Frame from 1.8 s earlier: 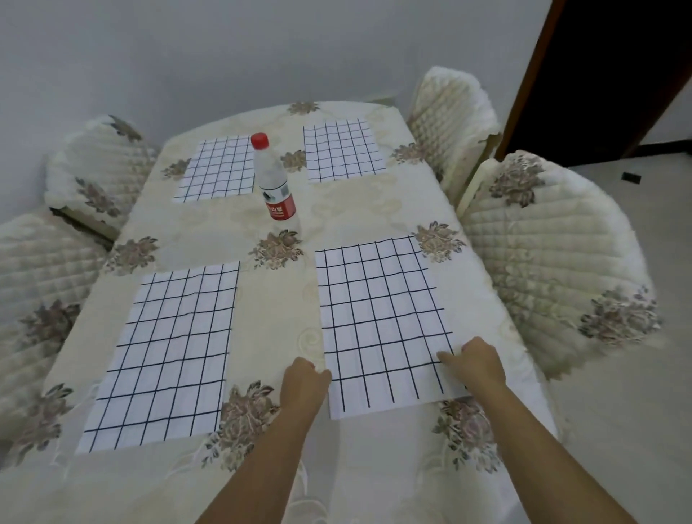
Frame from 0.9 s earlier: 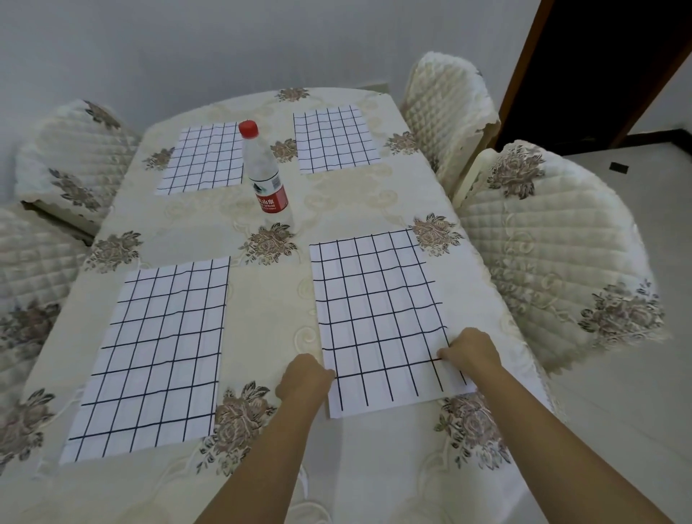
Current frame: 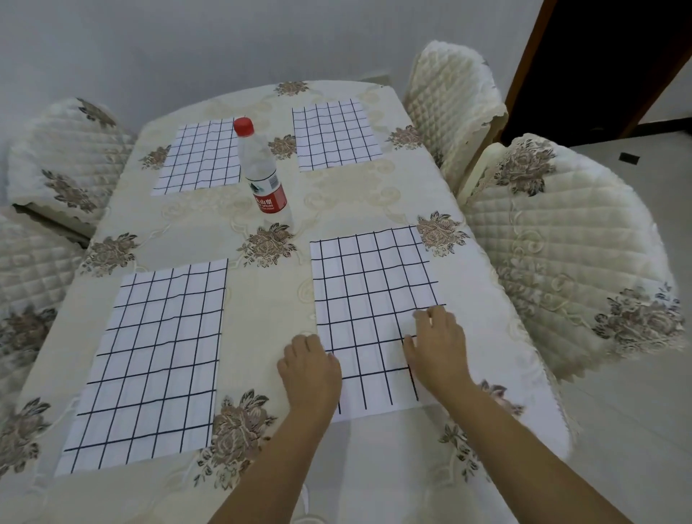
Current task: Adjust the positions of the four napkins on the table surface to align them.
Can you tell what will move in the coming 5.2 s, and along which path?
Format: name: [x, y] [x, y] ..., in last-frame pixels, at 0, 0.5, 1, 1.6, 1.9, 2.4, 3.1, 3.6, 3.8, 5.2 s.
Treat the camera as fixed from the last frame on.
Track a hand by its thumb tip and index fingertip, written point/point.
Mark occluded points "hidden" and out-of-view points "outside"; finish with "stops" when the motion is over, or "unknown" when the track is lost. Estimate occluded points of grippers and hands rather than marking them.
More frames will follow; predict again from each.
left hand: [325, 357]/[314, 352] [325, 350]/[316, 327] [340, 300]/[335, 286] [334, 259]/[330, 242] [308, 277]/[302, 261] [346, 348]/[342, 328] [344, 415]/[338, 380] [282, 426]/[290, 410] [220, 409]/[222, 395] [126, 400]/[126, 372]
right hand: [417, 350]/[425, 327] [425, 321]/[430, 297] [359, 298]/[360, 284] [343, 260]/[343, 244] [396, 253]/[401, 235] [365, 343]/[364, 327] [392, 395]/[392, 366] [387, 364]/[382, 360] [293, 370]/[290, 360] [218, 355]/[222, 368]

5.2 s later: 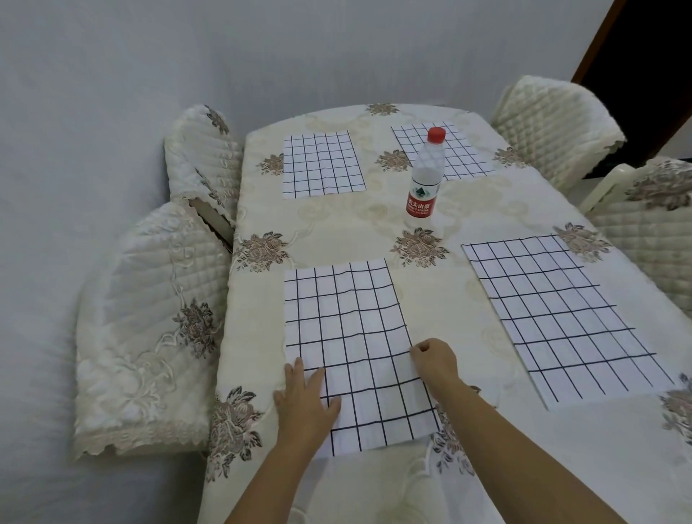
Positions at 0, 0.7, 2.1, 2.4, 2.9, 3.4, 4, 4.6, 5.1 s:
left hand: [338, 390]/[322, 363] [337, 380]/[323, 352] [324, 347]/[324, 341] [337, 327]/[331, 310] [342, 281]/[338, 267] [280, 292]/[270, 278] [293, 336]/[281, 318] [335, 390]/[332, 367] [405, 409]/[400, 383]
right hand: [416, 348]/[415, 362] [417, 339]/[412, 345] [385, 332]/[382, 326] [368, 321]/[369, 303] [344, 280]/[341, 272] [399, 270]/[401, 255] [415, 317]/[418, 296] [413, 370]/[411, 343] [424, 402]/[413, 382]

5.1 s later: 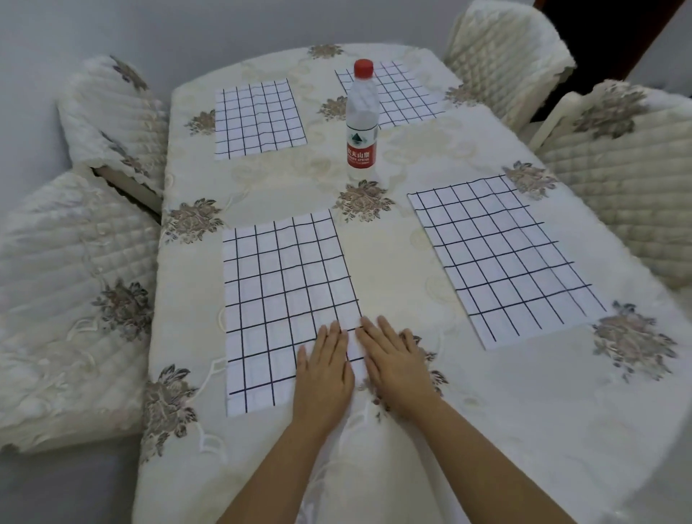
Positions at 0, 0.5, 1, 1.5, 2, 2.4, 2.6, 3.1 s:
left hand: [346, 366]/[344, 341] [368, 353]/[366, 332] [532, 339]/[475, 299] [505, 337]/[464, 298] [524, 332]/[464, 298] [517, 332]/[462, 297] [502, 331]/[464, 295] [501, 330]/[463, 296]
right hand: [363, 357]/[355, 338] [499, 342]/[489, 328] [554, 314]/[557, 274] [605, 305]/[565, 264] [607, 302]/[567, 260] stops

